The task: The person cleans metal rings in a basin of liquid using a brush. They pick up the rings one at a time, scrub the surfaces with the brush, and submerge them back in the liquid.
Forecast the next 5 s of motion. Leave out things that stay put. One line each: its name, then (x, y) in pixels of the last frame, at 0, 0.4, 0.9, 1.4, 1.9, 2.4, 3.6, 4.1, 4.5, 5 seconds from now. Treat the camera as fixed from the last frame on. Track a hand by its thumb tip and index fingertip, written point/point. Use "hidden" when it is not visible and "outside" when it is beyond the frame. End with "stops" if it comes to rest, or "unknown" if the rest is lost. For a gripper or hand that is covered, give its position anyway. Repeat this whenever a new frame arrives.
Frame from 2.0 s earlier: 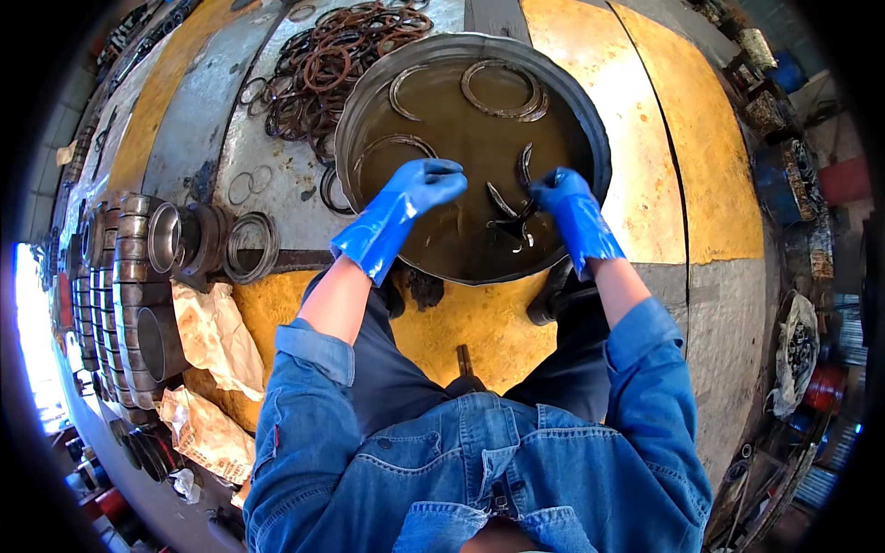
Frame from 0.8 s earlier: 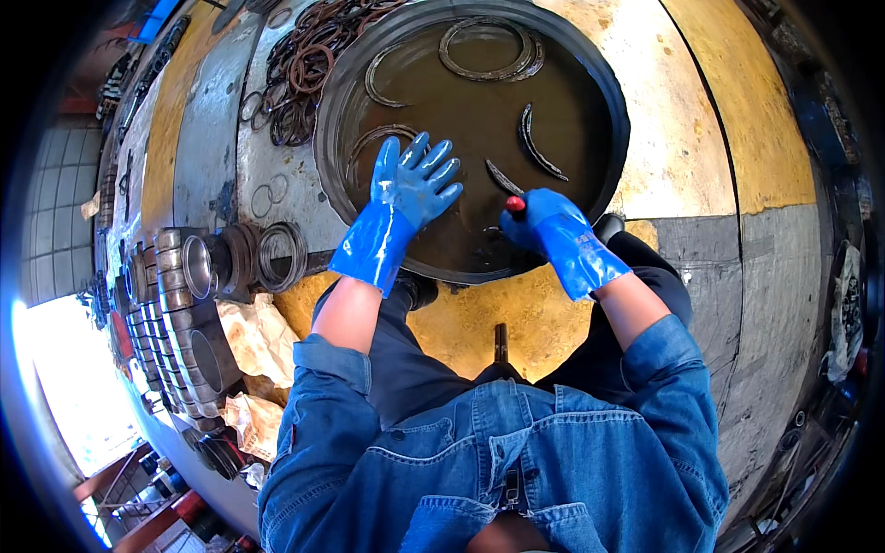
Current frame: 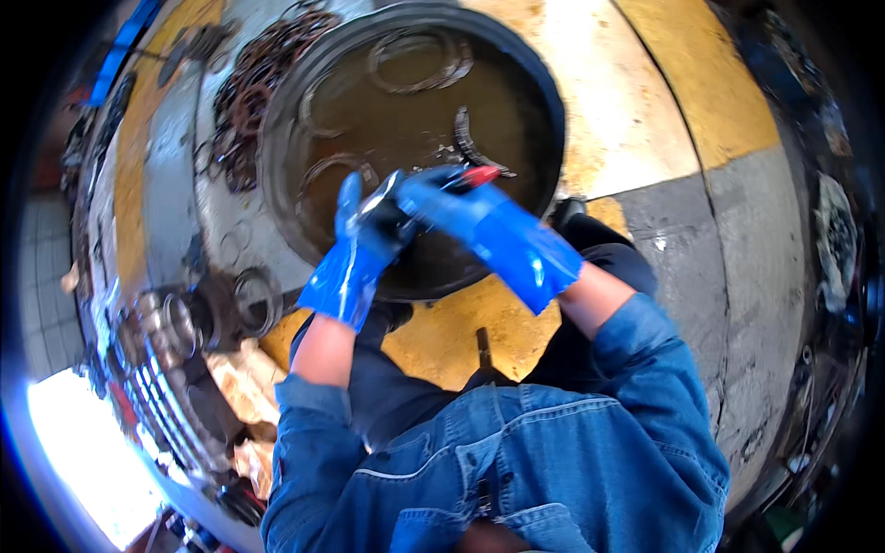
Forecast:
black paintbrush with red handle tip: (426, 192) (405, 212) (408, 199) (411, 189) (440, 235) (457, 186) (441, 160) (457, 151) (424, 144) (412, 158)
reddish-brown metal ring: hidden hidden hidden hidden (424, 217) (396, 228) (402, 196) (400, 197) (403, 194) (400, 205)
left hand: (349, 178)/(405, 171) (368, 206)/(376, 210) (374, 224)/(351, 225) (348, 210)/(345, 209) (405, 210)/(382, 208) (364, 207)/(364, 213) (376, 203)/(375, 208) (375, 209)/(373, 213) (379, 208)/(375, 214) (342, 188)/(365, 198)
right hand: (413, 199)/(401, 197) (420, 219)/(429, 213) (428, 224)/(435, 216) (431, 226)/(445, 224) (455, 247)/(449, 228) (450, 178)/(463, 180) (414, 175)/(411, 171) (449, 149)/(448, 153) (411, 142)/(408, 152) (395, 161)/(388, 161)

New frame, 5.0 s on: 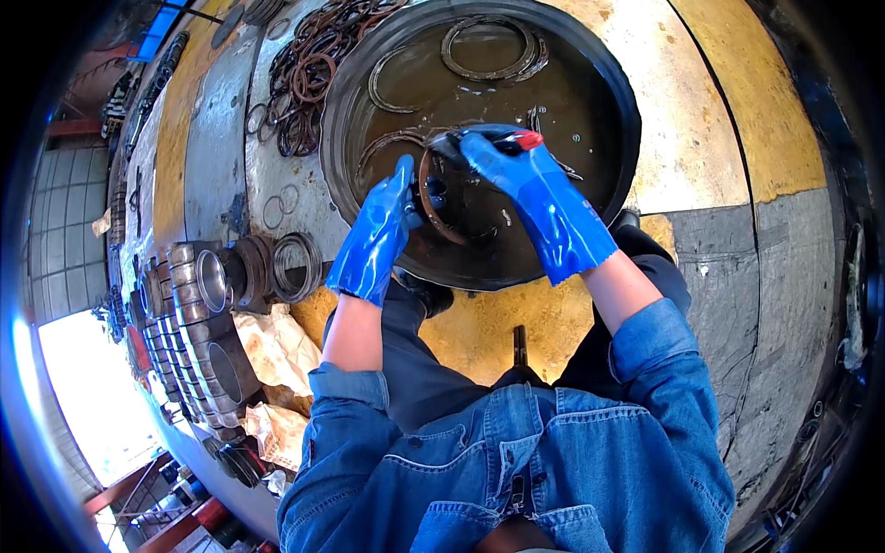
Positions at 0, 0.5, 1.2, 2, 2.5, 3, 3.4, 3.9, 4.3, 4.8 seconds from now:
black paintbrush with red handle tip: (484, 142) (467, 237) (533, 176) (491, 176) (496, 192) (519, 162) (502, 153) (576, 132) (534, 170) (450, 217)
reddish-brown metal ring: (463, 188) (466, 207) (437, 164) (454, 191) (470, 175) (472, 173) (472, 177) (473, 176) (448, 168) (433, 166)
left hand: (406, 162)/(427, 176) (437, 183)/(440, 199) (398, 154)/(401, 160) (436, 167)/(430, 173) (450, 171)/(442, 175) (450, 169)/(445, 170) (461, 188)/(460, 180) (453, 189)/(451, 180) (421, 164)/(430, 159) (407, 138)/(437, 136)
right hand: (466, 143)/(458, 142) (466, 246)/(448, 231) (530, 184)/(535, 185) (491, 175)/(485, 158) (491, 174)/(476, 184) (513, 159)/(517, 154) (462, 166)/(464, 154) (568, 119)/(561, 131) (517, 171)/(533, 170) (438, 191)/(432, 181)

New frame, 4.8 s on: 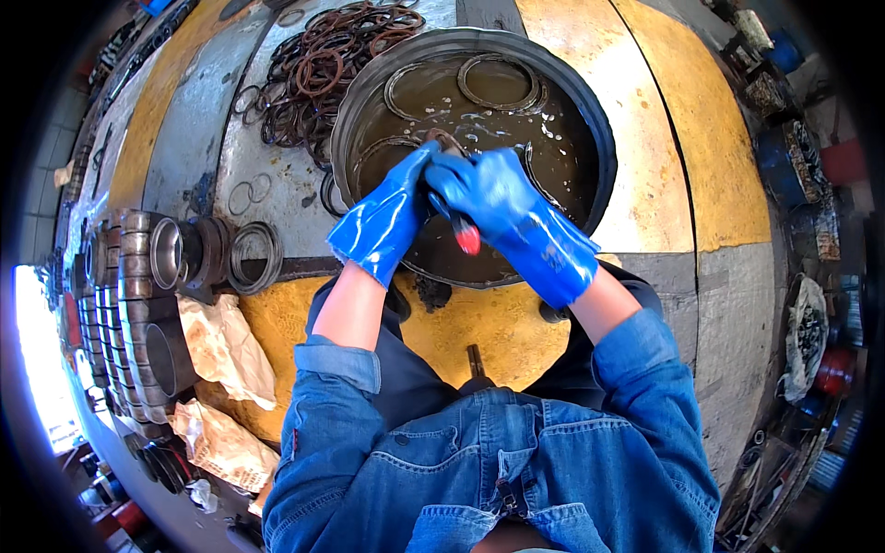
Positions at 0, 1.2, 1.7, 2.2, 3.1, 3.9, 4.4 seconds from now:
black paintbrush with red handle tip: (454, 214) (497, 225) (488, 190) (497, 203) (455, 253) (497, 189) (475, 208)
reddish-brown metal ring: (441, 169) (440, 177) (457, 198) (467, 175) (448, 204) (479, 166) (469, 187)
left hand: (425, 138)/(450, 144) (419, 153)/(427, 159) (449, 170)/(449, 176) (455, 161)/(451, 160) (478, 162)/(454, 157) (473, 140)/(465, 145) (448, 162)/(442, 159)
right hand: (447, 189)/(445, 179) (483, 218)/(481, 225) (483, 185)/(478, 164) (487, 195)/(480, 207) (469, 253)/(458, 247) (491, 186)/(491, 190) (467, 208)/(463, 209)

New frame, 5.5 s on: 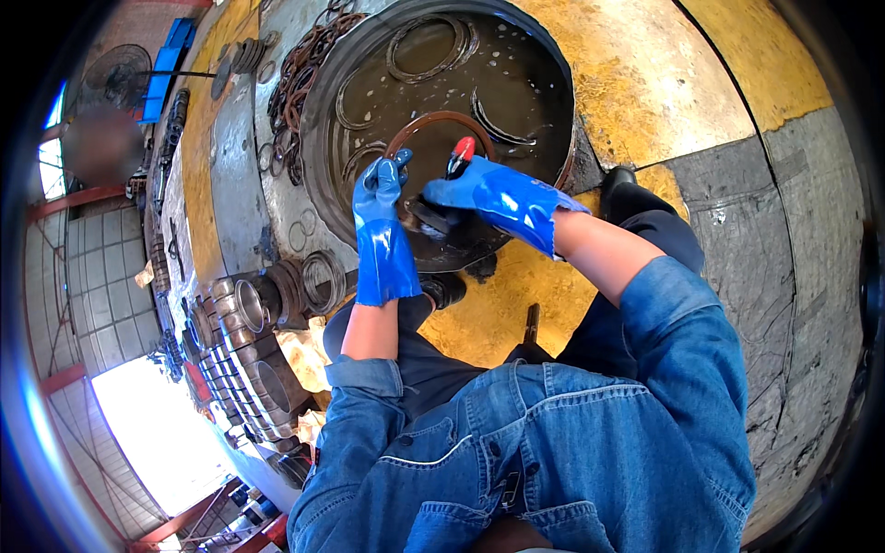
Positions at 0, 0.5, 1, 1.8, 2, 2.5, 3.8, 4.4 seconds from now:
black paintbrush with red handle tip: (447, 187) (499, 131) (452, 182) (445, 154) (426, 164) (415, 156) (441, 137) (415, 205)
reddish-brown metal ring: (438, 169) (437, 166) (435, 157) (446, 198) (441, 202) (418, 174) (434, 176) (443, 182)
left hand: (387, 163)/(395, 154) (422, 169)/(422, 165) (405, 144)/(399, 123) (414, 194)/(419, 183) (415, 195)/(422, 187) (396, 182)/(400, 168) (373, 163)/(403, 167) (399, 170)/(413, 173)
right hand: (434, 193)/(444, 201) (502, 133)/(510, 129) (433, 186)/(441, 183) (427, 163)/(431, 168) (417, 173)/(417, 167) (400, 163)/(399, 155) (428, 131)/(425, 128) (405, 225)/(409, 218)

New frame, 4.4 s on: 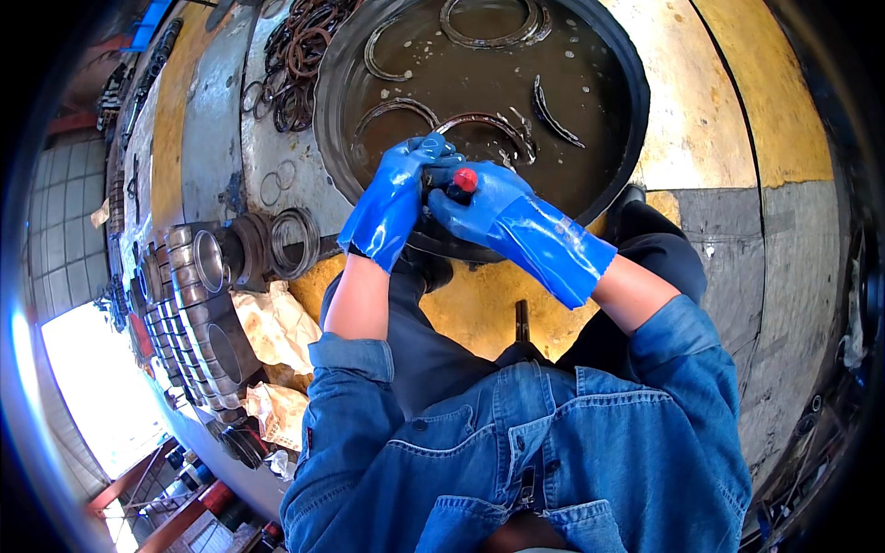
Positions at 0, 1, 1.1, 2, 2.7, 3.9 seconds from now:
black paintbrush with red handle tip: (452, 181) (464, 171) (478, 159) (497, 114) (477, 126) (513, 149)
reddish-brown metal ring: (481, 163) (430, 108) (424, 116) (445, 148) (448, 166) (437, 147)
left hand: (437, 138)/(447, 145) (380, 116)/(395, 109) (379, 116)/(391, 112) (384, 122)/(416, 130) (394, 127)/(431, 137) (373, 127)/(413, 124)
right hand: (440, 202)/(439, 194) (458, 167)/(466, 167) (475, 158)/(477, 152) (488, 108)/(483, 93) (470, 131)/(456, 109) (514, 150)/(524, 152)

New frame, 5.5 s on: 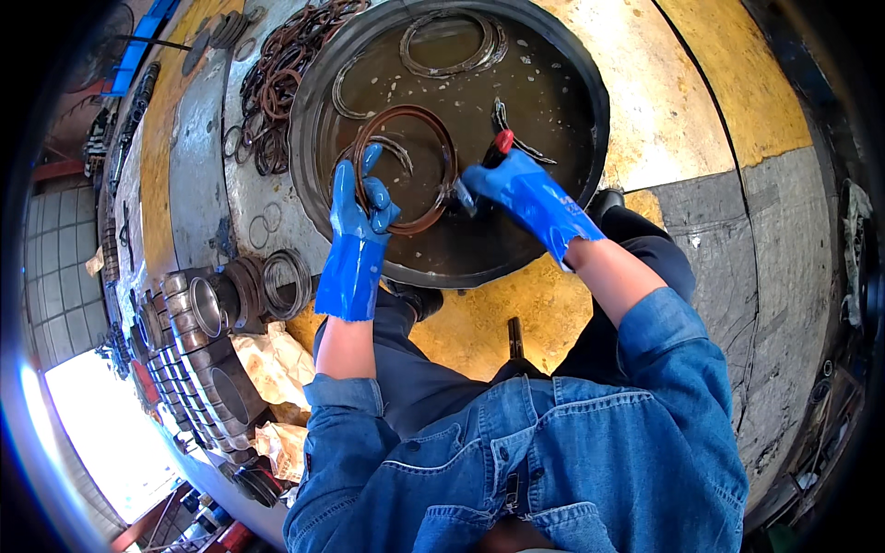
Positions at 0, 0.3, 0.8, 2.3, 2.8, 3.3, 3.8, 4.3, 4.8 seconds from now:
black paintbrush with red handle tip: (484, 169) (485, 163) (485, 164) (472, 175) (446, 187) (480, 148) (469, 169) (458, 175) (457, 191)
reddish-brown metal ring: (405, 170) (386, 150) (417, 185) (385, 155) (398, 152) (403, 164) (430, 165) (425, 165) (410, 161)
left hand: (341, 165)/(376, 150) (305, 175)/(339, 143) (393, 181)/(382, 155) (343, 157)/(354, 144) (340, 152)/(364, 142) (362, 153)/(384, 148) (398, 161)/(416, 159) (395, 160)/(412, 157) (362, 154)/(389, 151)
right hand: (472, 174)/(485, 177) (465, 161)/(475, 172) (475, 169)/(481, 160) (465, 165)/(471, 177) (441, 186)/(440, 191) (479, 152)/(480, 140) (455, 170)/(463, 171) (457, 175)/(458, 161) (450, 190)/(452, 190)

